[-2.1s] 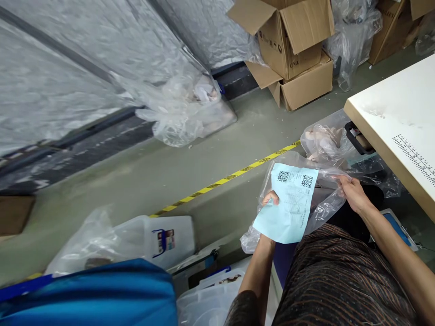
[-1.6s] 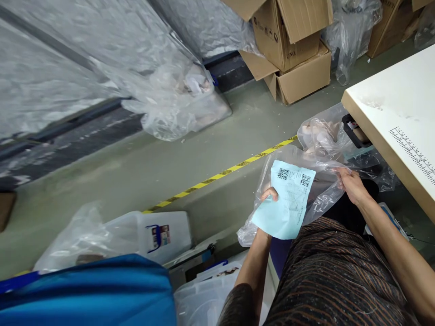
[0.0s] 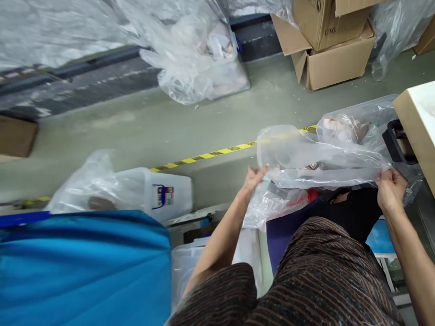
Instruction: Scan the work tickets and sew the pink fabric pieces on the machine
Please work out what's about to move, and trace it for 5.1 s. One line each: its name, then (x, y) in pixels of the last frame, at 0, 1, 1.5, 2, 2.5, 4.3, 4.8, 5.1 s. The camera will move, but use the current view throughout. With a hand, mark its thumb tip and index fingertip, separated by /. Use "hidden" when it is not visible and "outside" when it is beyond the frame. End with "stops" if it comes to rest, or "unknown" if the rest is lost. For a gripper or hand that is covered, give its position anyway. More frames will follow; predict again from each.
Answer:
clear plastic bag: (319, 163) (330, 169) (324, 161) stops
clear plastic bag: (272, 205) (273, 205) (297, 197) (284, 183) (272, 189) hidden hidden hidden
right hand: (380, 170)/(376, 171) (362, 188)/(365, 176) (317, 208)/(310, 183) (318, 189)/(325, 197) (307, 212)/(312, 205) unknown

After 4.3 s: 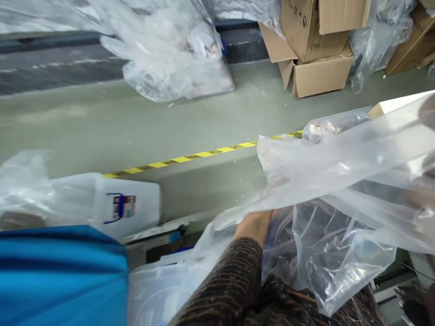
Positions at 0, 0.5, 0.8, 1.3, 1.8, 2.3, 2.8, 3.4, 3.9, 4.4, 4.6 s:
light blue work ticket with QR codes: hidden hidden hidden (308, 179) (342, 180) (339, 178) (377, 194) outside outside outside outside
clear plastic bag: hidden hidden hidden (310, 202) (358, 199) stops

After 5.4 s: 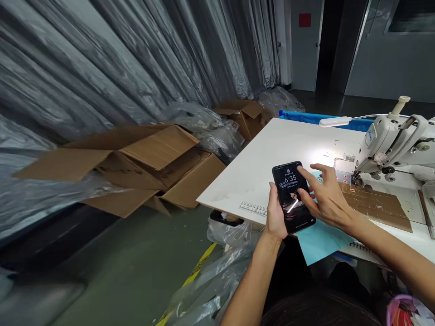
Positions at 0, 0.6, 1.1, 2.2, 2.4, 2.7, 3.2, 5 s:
black smartphone: (294, 197) (292, 196) (291, 195) (291, 196) (291, 196) (291, 196) (291, 197) (294, 208)
right hand: (300, 188)/(297, 167) (306, 225)/(299, 208) (308, 226)/(301, 210) (314, 226)/(305, 211) (318, 225)/(308, 211) (313, 211)/(307, 195) (303, 196)/(298, 176) (307, 190)/(315, 210)

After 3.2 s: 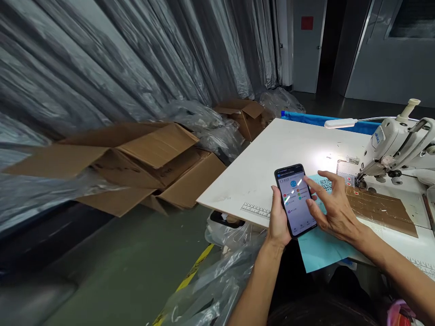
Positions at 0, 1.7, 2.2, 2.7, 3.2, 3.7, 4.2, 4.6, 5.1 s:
black smartphone: (296, 200) (307, 211) (318, 240) (320, 200) (315, 189) (310, 190) (307, 189) stops
right hand: (309, 199)/(304, 178) (316, 193)/(322, 214) (333, 211)/(330, 243) (334, 187)/(336, 213) (331, 180)/(328, 202) (325, 187)/(326, 202) (323, 196)/(311, 195) (321, 196)/(308, 191) (335, 203)/(316, 203)

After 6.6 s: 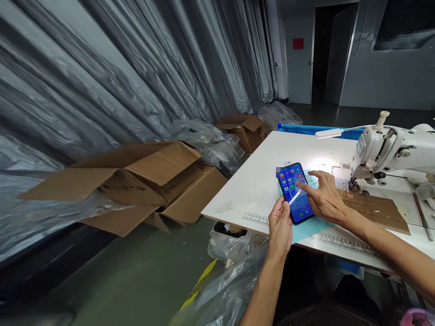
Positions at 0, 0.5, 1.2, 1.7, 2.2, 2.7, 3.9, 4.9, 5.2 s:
right hand: (312, 194)/(296, 183) (330, 191)/(316, 178) (323, 199)/(307, 189) (309, 207)/(294, 202) (310, 206)/(295, 202) (309, 203)/(313, 178) (306, 225)/(304, 185) (307, 218)/(304, 186) (307, 217)/(303, 186)

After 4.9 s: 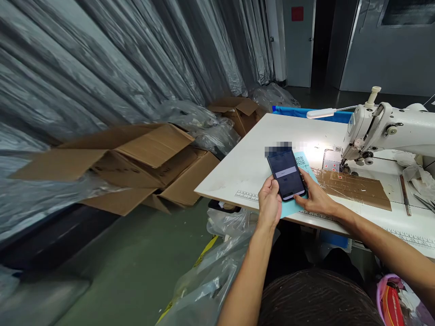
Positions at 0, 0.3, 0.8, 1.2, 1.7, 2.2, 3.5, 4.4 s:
black smartphone: (286, 173) (286, 173) (287, 173) (288, 173) (286, 173) (286, 173) (282, 173) (322, 183)
left hand: (279, 175)/(281, 172) (279, 176)/(281, 171) (280, 177)/(282, 171) (280, 177)/(282, 170) (278, 177)/(283, 169) (278, 176)/(282, 169) (274, 175)/(279, 170) (307, 185)/(311, 180)
right hand: (295, 196)/(294, 166) (295, 194)/(292, 165) (294, 190)/(293, 169) (292, 169)/(293, 170) (287, 162)/(292, 160) (304, 166)/(292, 156) (307, 198)/(288, 197) (315, 210)/(333, 172)

